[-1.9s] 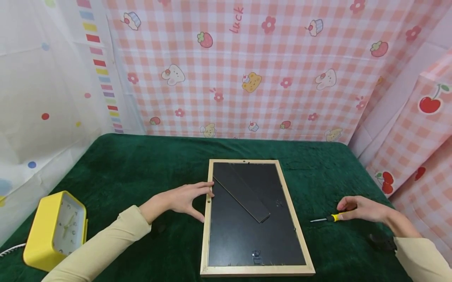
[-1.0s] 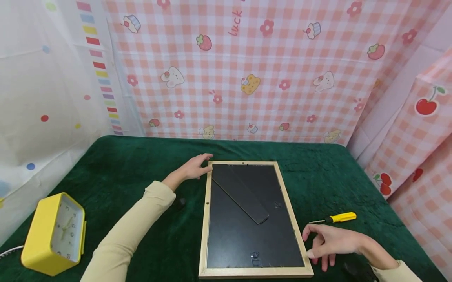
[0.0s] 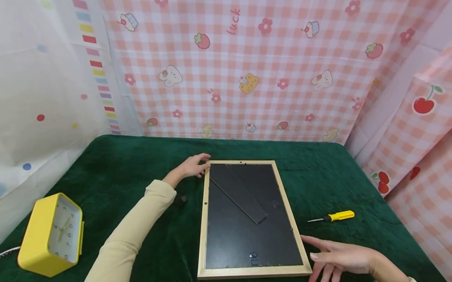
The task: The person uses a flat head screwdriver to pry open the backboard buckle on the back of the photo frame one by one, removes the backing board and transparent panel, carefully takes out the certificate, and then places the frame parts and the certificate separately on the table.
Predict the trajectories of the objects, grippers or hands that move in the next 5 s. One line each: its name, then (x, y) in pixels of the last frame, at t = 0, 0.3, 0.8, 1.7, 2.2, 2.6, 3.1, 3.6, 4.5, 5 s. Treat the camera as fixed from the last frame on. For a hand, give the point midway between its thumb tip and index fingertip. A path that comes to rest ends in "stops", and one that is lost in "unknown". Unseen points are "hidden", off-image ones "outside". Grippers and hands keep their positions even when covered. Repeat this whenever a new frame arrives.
wooden photo frame: (248, 213) (243, 210) (235, 212) (229, 212) (233, 212) (236, 210) (240, 212) (240, 212) (242, 212) (243, 219)
black backing board with stand: (248, 211) (243, 208) (235, 212) (229, 211) (233, 211) (236, 210) (240, 211) (240, 212) (242, 213) (243, 218)
left hand: (210, 160) (199, 162) (182, 182) (176, 193) (177, 199) (182, 193) (185, 195) (188, 181) (194, 175) (194, 180)
right hand: (302, 240) (304, 224) (302, 204) (279, 186) (279, 180) (280, 178) (285, 180) (283, 182) (244, 203) (241, 207)

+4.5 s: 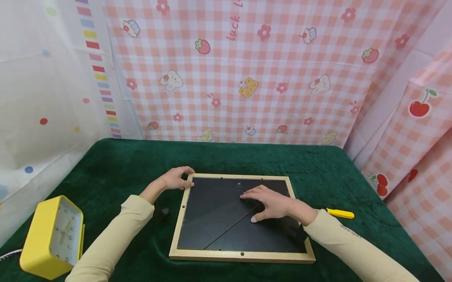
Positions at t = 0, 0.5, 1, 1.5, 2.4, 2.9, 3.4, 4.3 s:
wooden photo frame: (242, 215) (243, 222) (243, 224) (243, 226) stops
black backing board with stand: (242, 215) (243, 220) (243, 223) (243, 224) (243, 226) (243, 226) (242, 224) (270, 224)
left hand: (195, 177) (194, 182) (193, 185) stops
right hand: (244, 205) (241, 209) (242, 211) (241, 213) (242, 214) (242, 213) (242, 211) (269, 209)

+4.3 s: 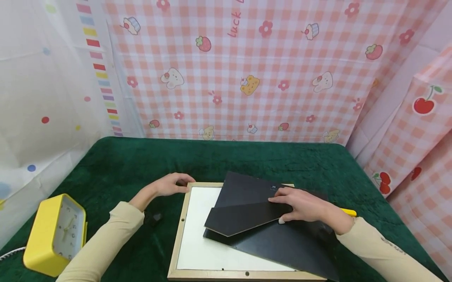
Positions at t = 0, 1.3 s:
right hand: (270, 208) (317, 193)

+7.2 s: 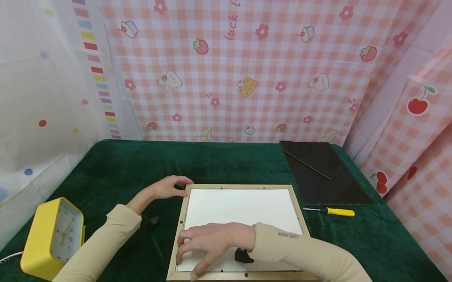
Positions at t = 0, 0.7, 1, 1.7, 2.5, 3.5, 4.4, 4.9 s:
pink-bordered paper certificate: (243, 215) (243, 215) (245, 210) (251, 227) (286, 193) (319, 191) (316, 171) (280, 151)
right hand: (187, 264) (189, 258) (193, 236) (236, 197) (313, 162) (361, 177) (369, 168) (326, 161)

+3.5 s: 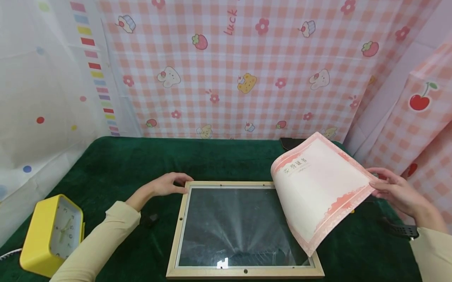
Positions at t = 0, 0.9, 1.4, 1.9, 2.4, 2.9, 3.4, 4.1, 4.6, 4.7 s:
pink-bordered paper certificate: (319, 188) (316, 168) (280, 149) (257, 150) (243, 155) (238, 160) stops
right hand: (362, 174) (369, 166) (326, 158) (298, 161) (282, 163) (276, 165) (281, 168) (283, 166) (276, 188) (264, 199)

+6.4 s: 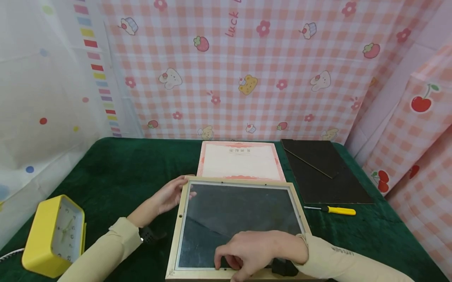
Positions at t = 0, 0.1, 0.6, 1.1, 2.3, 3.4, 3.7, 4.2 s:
transparent plastic panel: (242, 222) (242, 221) (243, 216) (243, 217) (250, 213) (301, 186) (300, 188) (290, 173)
left hand: (192, 176) (192, 175) (193, 174) (193, 173) (193, 176) (193, 185) stops
right hand: (222, 266) (217, 262) (194, 257) (187, 259) (200, 237) (318, 160) (341, 138) (348, 136)

